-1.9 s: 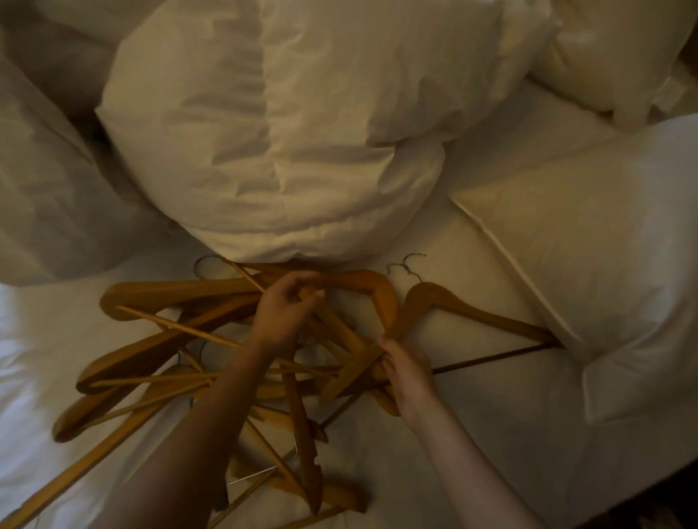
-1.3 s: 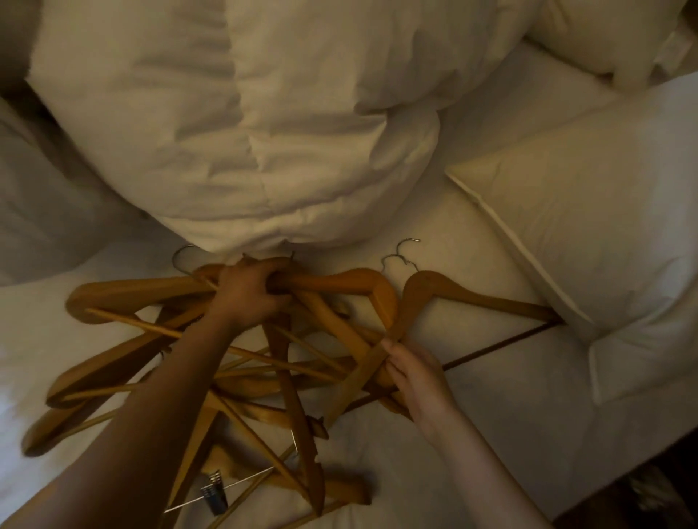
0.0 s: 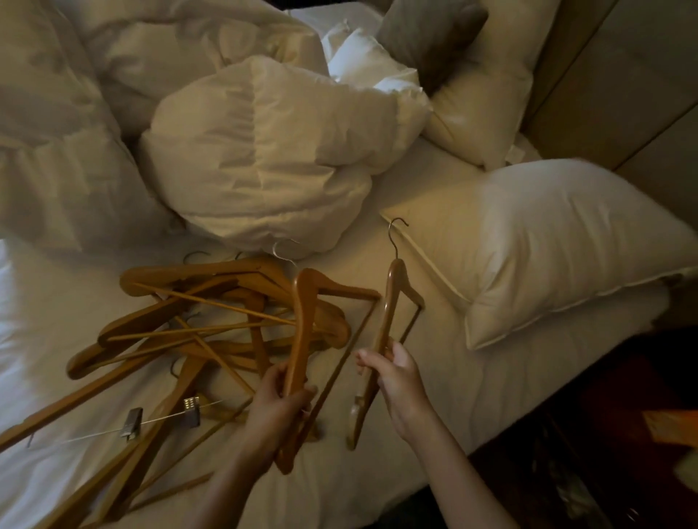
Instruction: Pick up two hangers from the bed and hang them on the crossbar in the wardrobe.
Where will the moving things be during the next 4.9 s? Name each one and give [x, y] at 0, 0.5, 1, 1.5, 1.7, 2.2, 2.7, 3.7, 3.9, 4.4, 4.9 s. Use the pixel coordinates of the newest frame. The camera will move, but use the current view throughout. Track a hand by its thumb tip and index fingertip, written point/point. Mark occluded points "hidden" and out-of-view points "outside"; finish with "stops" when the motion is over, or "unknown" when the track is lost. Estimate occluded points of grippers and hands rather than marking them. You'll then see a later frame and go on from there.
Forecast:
light wooden hanger: [387, 319] [402, 375] [558, 488] outside outside outside hidden hidden hidden hidden hidden
reddish wooden hanger: [305, 333] [333, 380] [449, 460] outside outside outside hidden hidden hidden hidden hidden
left hand: [315, 383]/[302, 362] [346, 446]/[327, 405] outside/[448, 482] outside outside outside outside unknown
right hand: [359, 349]/[363, 339] [399, 404]/[383, 405] [522, 528]/[519, 499] outside outside outside unknown

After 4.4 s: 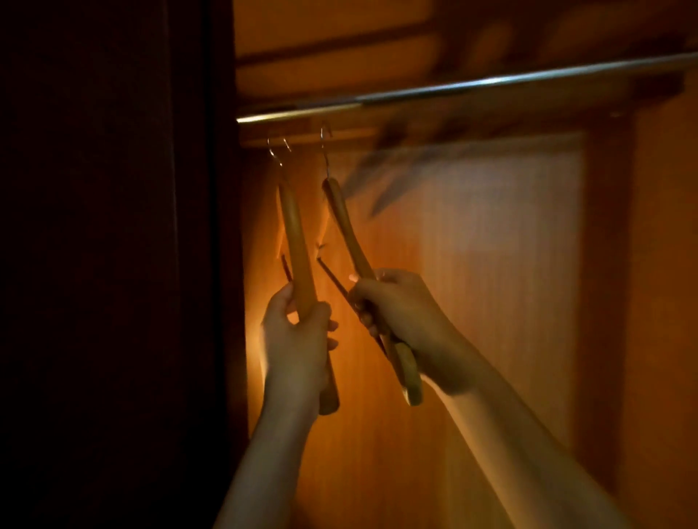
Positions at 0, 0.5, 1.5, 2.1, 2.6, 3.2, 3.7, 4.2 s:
light wooden hanger: [358, 260] [369, 180] [342, 175] [335, 201] [355, 199] hidden hidden hidden
reddish wooden hanger: [300, 267] [280, 178] [291, 194] [292, 202] [308, 216] hidden hidden hidden
left hand: [318, 296]/[297, 269] [299, 200]/[300, 198] [303, 218]/[308, 213] [307, 225]/[302, 224] [334, 315]/[303, 295] outside unknown
right hand: [348, 293]/[353, 301] [360, 220]/[351, 216] [333, 208]/[338, 206] [323, 229]/[318, 229] [406, 302]/[403, 294] outside unknown

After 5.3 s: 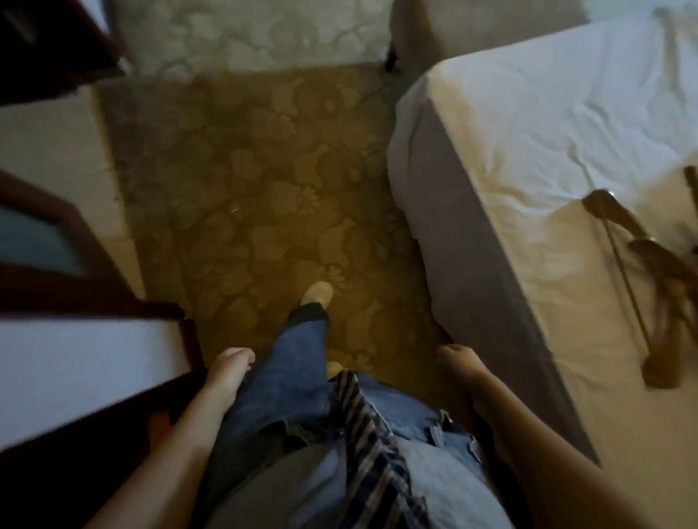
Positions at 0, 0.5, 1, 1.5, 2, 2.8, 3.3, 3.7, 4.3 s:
left hand: [251, 354]/[259, 354] [344, 218]/[345, 222] [454, 256]/[450, 261] [531, 259]/[524, 264] [644, 235]/[632, 240] outside outside outside outside
right hand: [437, 352]/[433, 359] [427, 380]/[419, 379] [523, 400]/[508, 395] [601, 391]/[587, 384] [611, 368]/[593, 367] outside outside outside outside

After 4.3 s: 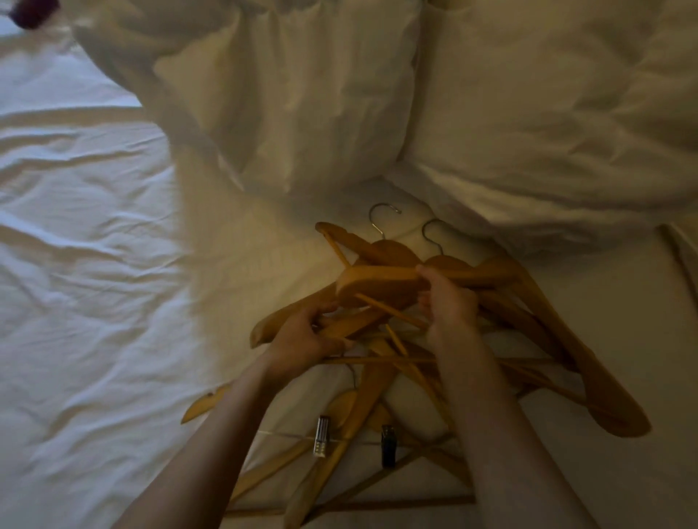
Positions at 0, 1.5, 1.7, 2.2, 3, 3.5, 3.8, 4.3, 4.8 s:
wide-shouldered wooden suit hanger: [496, 281] outside outside outside outside outside outside hidden hidden
wide-shouldered wooden suit hanger: [409, 305] [544, 517] outside outside outside outside outside hidden hidden
left hand: [353, 341]/[346, 305] outside outside outside outside outside outside unknown
right hand: [416, 268]/[428, 278] outside outside outside outside outside outside unknown

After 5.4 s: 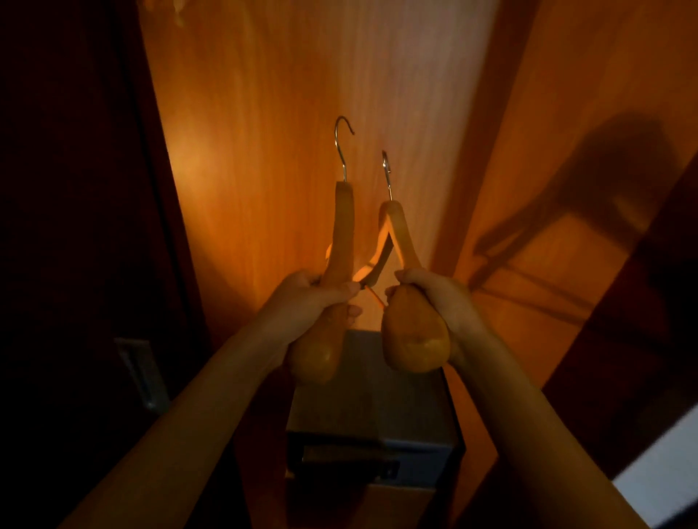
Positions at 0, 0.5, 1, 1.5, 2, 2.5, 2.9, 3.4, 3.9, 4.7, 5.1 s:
wide-shouldered wooden suit hanger: [407, 273] [398, 145] [395, 36] outside outside outside outside outside hidden hidden hidden
wide-shouldered wooden suit hanger: [338, 267] [339, 153] [342, 10] outside outside outside outside outside hidden hidden hidden
left hand: [361, 284]/[360, 286] [360, 167]/[360, 172] [374, 14]/[373, 34] outside outside outside outside outside [288, 266]/[275, 262] outside outside
right hand: [388, 279]/[385, 290] [383, 144]/[379, 150] [380, 32]/[372, 41] [368, 4]/[366, 12] outside outside outside [364, 12]/[344, 16] [354, 272]/[352, 269] outside outside

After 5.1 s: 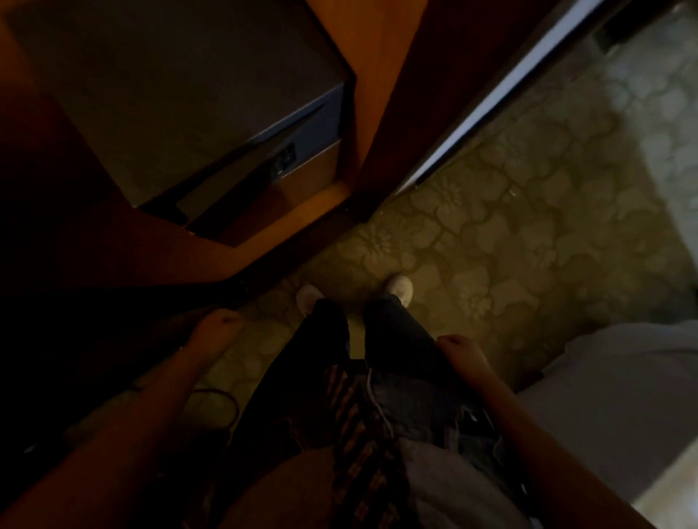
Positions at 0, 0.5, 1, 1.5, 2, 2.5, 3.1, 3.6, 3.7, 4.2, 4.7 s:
left hand: [241, 323]/[241, 320] [353, 351]/[353, 344] [489, 347]/[487, 341] [645, 351]/[630, 346] [692, 452]/[673, 443] [691, 517]/[681, 511] outside outside outside outside outside
right hand: [436, 345]/[436, 362] [487, 407]/[487, 418] [583, 481]/[570, 476] [558, 488]/[559, 483] outside outside outside outside outside outside outside

